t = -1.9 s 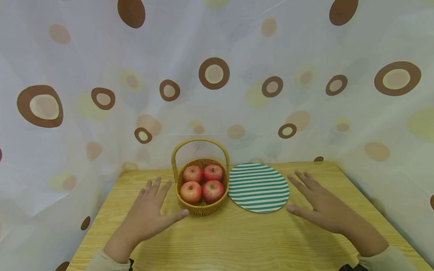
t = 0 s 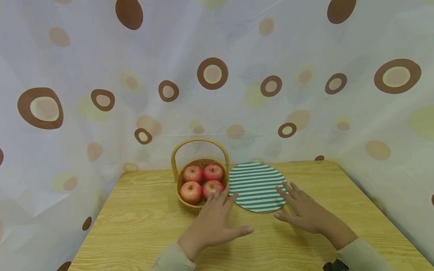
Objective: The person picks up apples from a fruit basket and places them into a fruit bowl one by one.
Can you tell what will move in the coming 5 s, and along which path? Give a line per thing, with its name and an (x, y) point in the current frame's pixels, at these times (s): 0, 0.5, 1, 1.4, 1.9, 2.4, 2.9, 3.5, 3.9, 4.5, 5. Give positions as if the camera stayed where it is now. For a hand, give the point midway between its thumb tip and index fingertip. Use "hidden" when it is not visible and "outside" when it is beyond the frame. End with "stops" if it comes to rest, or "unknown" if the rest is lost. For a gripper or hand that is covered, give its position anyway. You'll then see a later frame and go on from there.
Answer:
green and white striped round plate: (258, 187) (258, 187) (258, 187) (258, 187) (258, 187) (258, 187) (259, 187) (260, 189) (260, 191) (261, 195) (264, 199)
left hand: (248, 206) (261, 204) (264, 202) (261, 196) stops

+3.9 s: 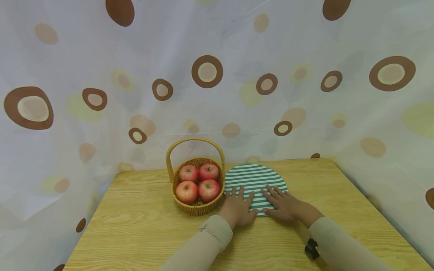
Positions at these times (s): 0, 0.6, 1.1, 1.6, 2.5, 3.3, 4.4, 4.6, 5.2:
green and white striped round plate: (256, 190) (258, 194) (260, 198) (262, 202) (267, 210) (272, 217) (276, 226) (277, 226) (280, 230)
left hand: (259, 198) (262, 202) (265, 207) (268, 211) (273, 221) (277, 229) (283, 239) (283, 241) (285, 245)
right hand: (265, 197) (268, 202) (270, 206) unknown

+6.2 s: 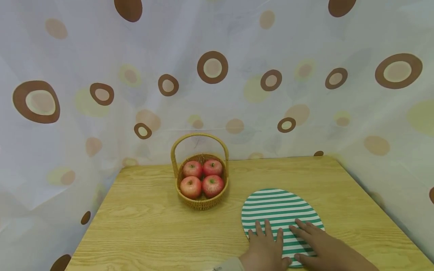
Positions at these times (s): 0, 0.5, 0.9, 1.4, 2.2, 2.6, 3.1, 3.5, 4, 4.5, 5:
left hand: (289, 242) (284, 239) (269, 231) (248, 219) (219, 201) (208, 196) (201, 191) (202, 187) (203, 184) unknown
right hand: (294, 236) (290, 229) (280, 224) (264, 214) (248, 201) (240, 198) (230, 194) (222, 190) (217, 186) (214, 185) (213, 184)

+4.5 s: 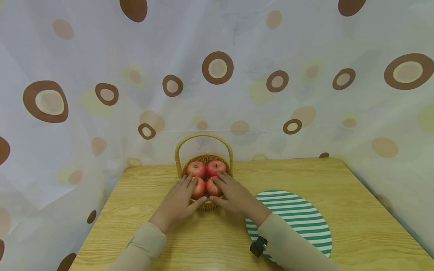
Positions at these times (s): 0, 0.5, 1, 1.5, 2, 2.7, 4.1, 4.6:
wicker basket with handle: (206, 183) (206, 183) (206, 183) (206, 184) (206, 186) (208, 189) (210, 199) (210, 201)
red apple: (215, 187) (215, 187) (215, 187) (216, 188) (216, 190) (218, 193) (222, 203) (222, 206)

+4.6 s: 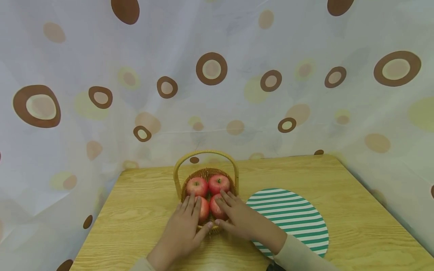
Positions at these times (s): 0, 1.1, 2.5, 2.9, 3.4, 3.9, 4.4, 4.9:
wicker basket with handle: (207, 201) (210, 208) (213, 216) stops
red apple: (220, 205) (223, 213) (226, 222) (227, 225) stops
left hand: (211, 207) (213, 214) (217, 224) (218, 226) (219, 227) (219, 228) (219, 228) (222, 233)
right hand: (220, 206) (222, 212) (226, 222) (227, 226) (228, 226) (239, 218) (237, 218) (234, 221)

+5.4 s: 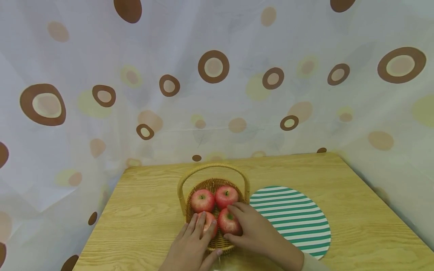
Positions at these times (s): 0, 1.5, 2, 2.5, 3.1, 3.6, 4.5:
red apple: (231, 222) (231, 223) (230, 223) (230, 223) (234, 220) (241, 220) (258, 221)
right hand: (231, 218) (230, 219) (230, 219) (230, 219) (233, 218) (239, 217) (255, 217)

